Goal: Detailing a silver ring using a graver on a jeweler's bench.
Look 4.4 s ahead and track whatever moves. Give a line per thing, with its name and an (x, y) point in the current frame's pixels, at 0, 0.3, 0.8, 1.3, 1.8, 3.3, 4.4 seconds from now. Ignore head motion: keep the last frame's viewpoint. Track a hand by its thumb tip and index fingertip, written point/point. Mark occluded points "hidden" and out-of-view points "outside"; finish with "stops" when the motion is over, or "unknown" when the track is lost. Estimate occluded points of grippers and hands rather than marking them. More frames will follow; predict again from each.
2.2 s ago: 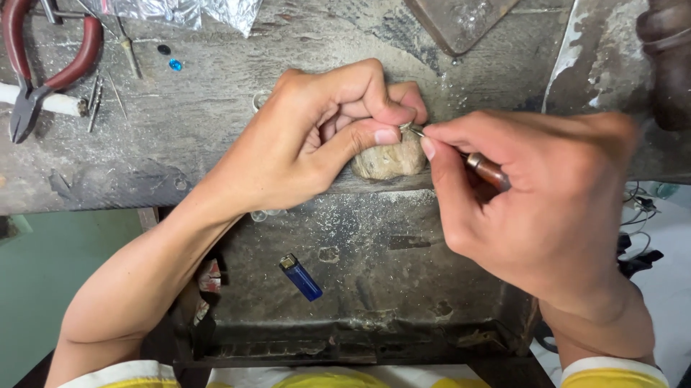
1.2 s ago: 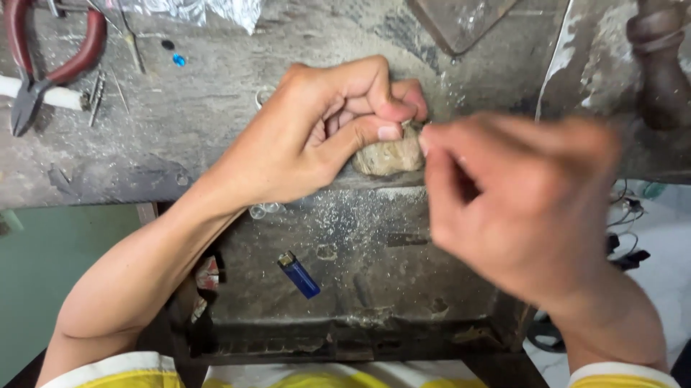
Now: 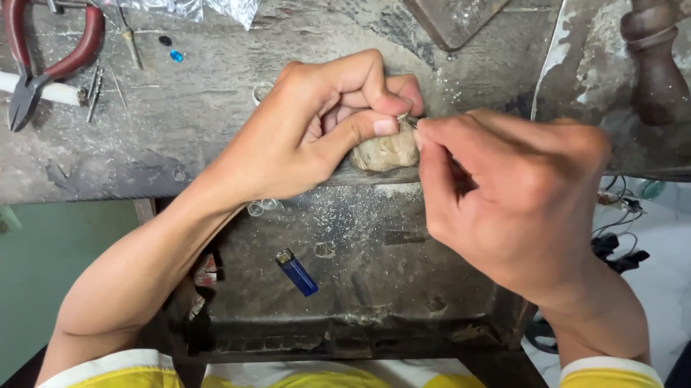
wooden-handled graver: (458, 165) (472, 163) (465, 160) (463, 160) (464, 159) (452, 183) (463, 160)
left hand: (401, 118)/(365, 130) (397, 117)/(377, 121) (394, 121)/(382, 120) (397, 123)/(380, 121) (400, 120)/(369, 126) (401, 130)/(373, 134) (389, 116)/(368, 124)
right hand: (429, 119)/(424, 138) (444, 128)/(422, 125) (438, 122)/(418, 125) (437, 122)/(417, 125) (434, 118)/(414, 121) (420, 127)/(422, 152) (434, 126)/(414, 122)

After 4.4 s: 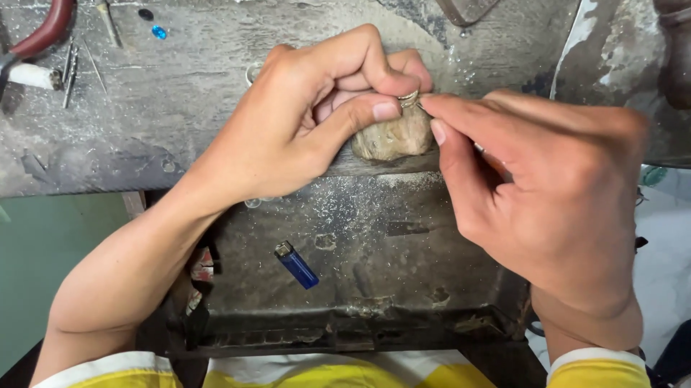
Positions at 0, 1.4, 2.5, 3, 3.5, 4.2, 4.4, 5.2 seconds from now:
wooden-handled graver: (480, 149) (475, 144) (464, 137) (473, 119) (473, 134) (477, 145) (475, 142) (471, 140)
left hand: (398, 99)/(375, 108) (396, 102)/(366, 108) (394, 98)/(360, 103) (398, 99)/(367, 112) (381, 99)/(380, 100) (388, 104)/(375, 104) (391, 106)/(370, 105) (384, 103)/(363, 110)
right hand: (449, 110)/(426, 106) (441, 111)/(448, 139) (441, 99)/(435, 130) (439, 93)/(470, 151) (441, 104)/(422, 108) (447, 100)/(422, 106) (444, 102)/(424, 109) (439, 123)/(428, 134)

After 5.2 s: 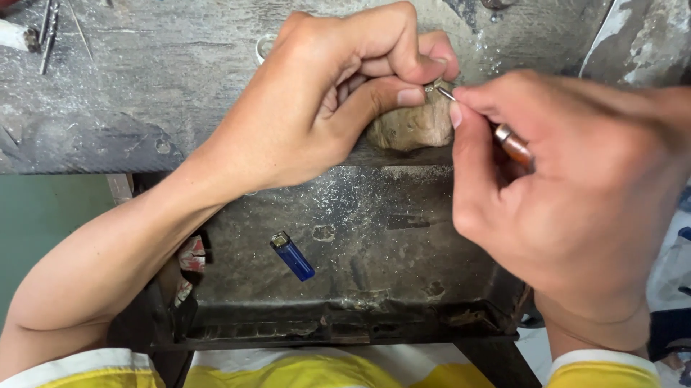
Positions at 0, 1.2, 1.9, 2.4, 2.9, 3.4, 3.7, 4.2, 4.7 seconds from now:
wooden-handled graver: (502, 133) (499, 131) (500, 131) (507, 135) (508, 134) (509, 128) (515, 122) (513, 128) (509, 132)
left hand: (416, 88)/(396, 94) (419, 88)/(396, 99) (422, 90)/(394, 98) (423, 88)/(403, 93) (423, 89)/(398, 94) (418, 86)/(385, 89) (410, 84)/(382, 89) (407, 80)/(373, 83) (407, 82)/(373, 80)
right hand: (468, 113)/(455, 125) (469, 95)/(462, 123) (474, 90)/(467, 133) (478, 89)/(449, 99) (478, 89)/(452, 99) (479, 87)/(461, 103) (474, 80)/(470, 106) (473, 82)/(449, 92) (474, 80)/(453, 91)

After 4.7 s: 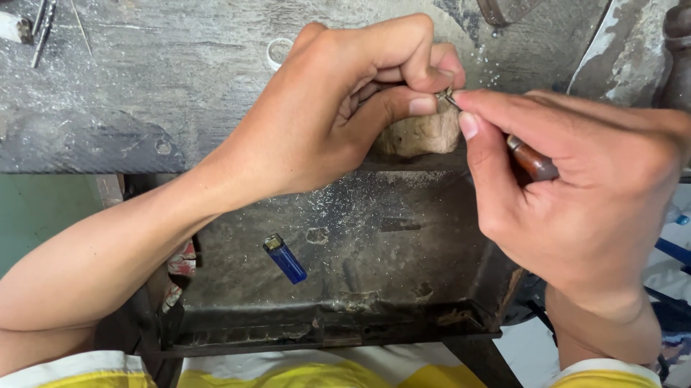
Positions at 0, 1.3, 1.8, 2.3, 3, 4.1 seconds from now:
wooden-handled graver: (513, 143) (523, 121) (523, 123) (516, 125) (519, 145) (526, 134)
left hand: (422, 93)/(395, 92) (433, 106)/(414, 111) (435, 101)/(409, 109) (435, 105)/(412, 114) (436, 101)/(415, 105) (434, 95)/(403, 101)
right hand: (480, 94)/(461, 103) (489, 102)/(480, 124) (488, 90)/(479, 125) (484, 93)/(495, 140) (490, 104)/(458, 110) (478, 108)/(473, 124)

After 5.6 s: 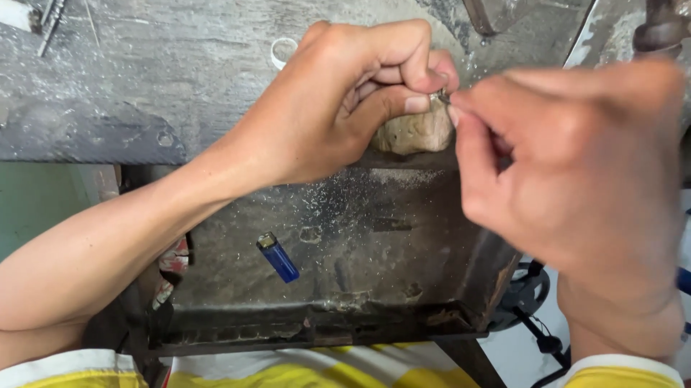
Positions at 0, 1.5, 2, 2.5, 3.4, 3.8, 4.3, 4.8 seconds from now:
wooden-handled graver: (499, 140) (505, 133) (505, 128) (504, 131) (498, 137) (513, 118) (500, 133) (497, 150)
left hand: (417, 95)/(399, 97) (420, 90)/(398, 90) (408, 96)/(392, 99) (408, 98)/(393, 97) (410, 100)/(393, 99) (411, 97)/(395, 92) (421, 94)/(392, 97) (428, 88)/(430, 87)
right hand: (458, 116)/(455, 135) (473, 95)/(451, 105) (468, 97)/(463, 116) (473, 98)/(457, 111) (467, 102)/(456, 125) (462, 87)/(464, 110) (474, 102)/(455, 103) (464, 113)/(455, 97)

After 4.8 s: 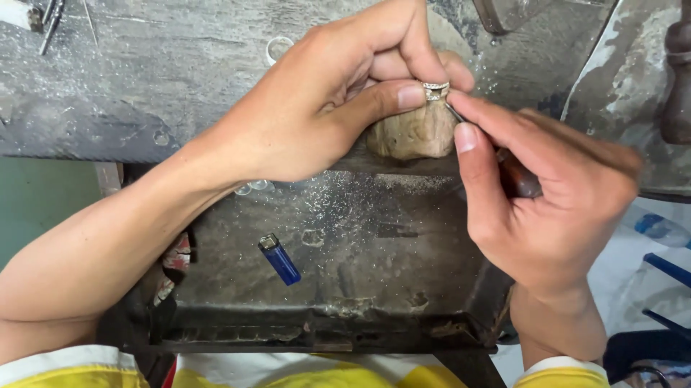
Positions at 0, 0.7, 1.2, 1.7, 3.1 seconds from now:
left hand: (423, 88)/(423, 88) (427, 89)/(427, 84) (428, 92)/(423, 99) (427, 96)/(402, 97) (427, 90)/(407, 97)
right hand: (465, 116)/(456, 98) (471, 112)/(456, 96) (480, 106)/(458, 102) (476, 104)/(457, 102) unknown

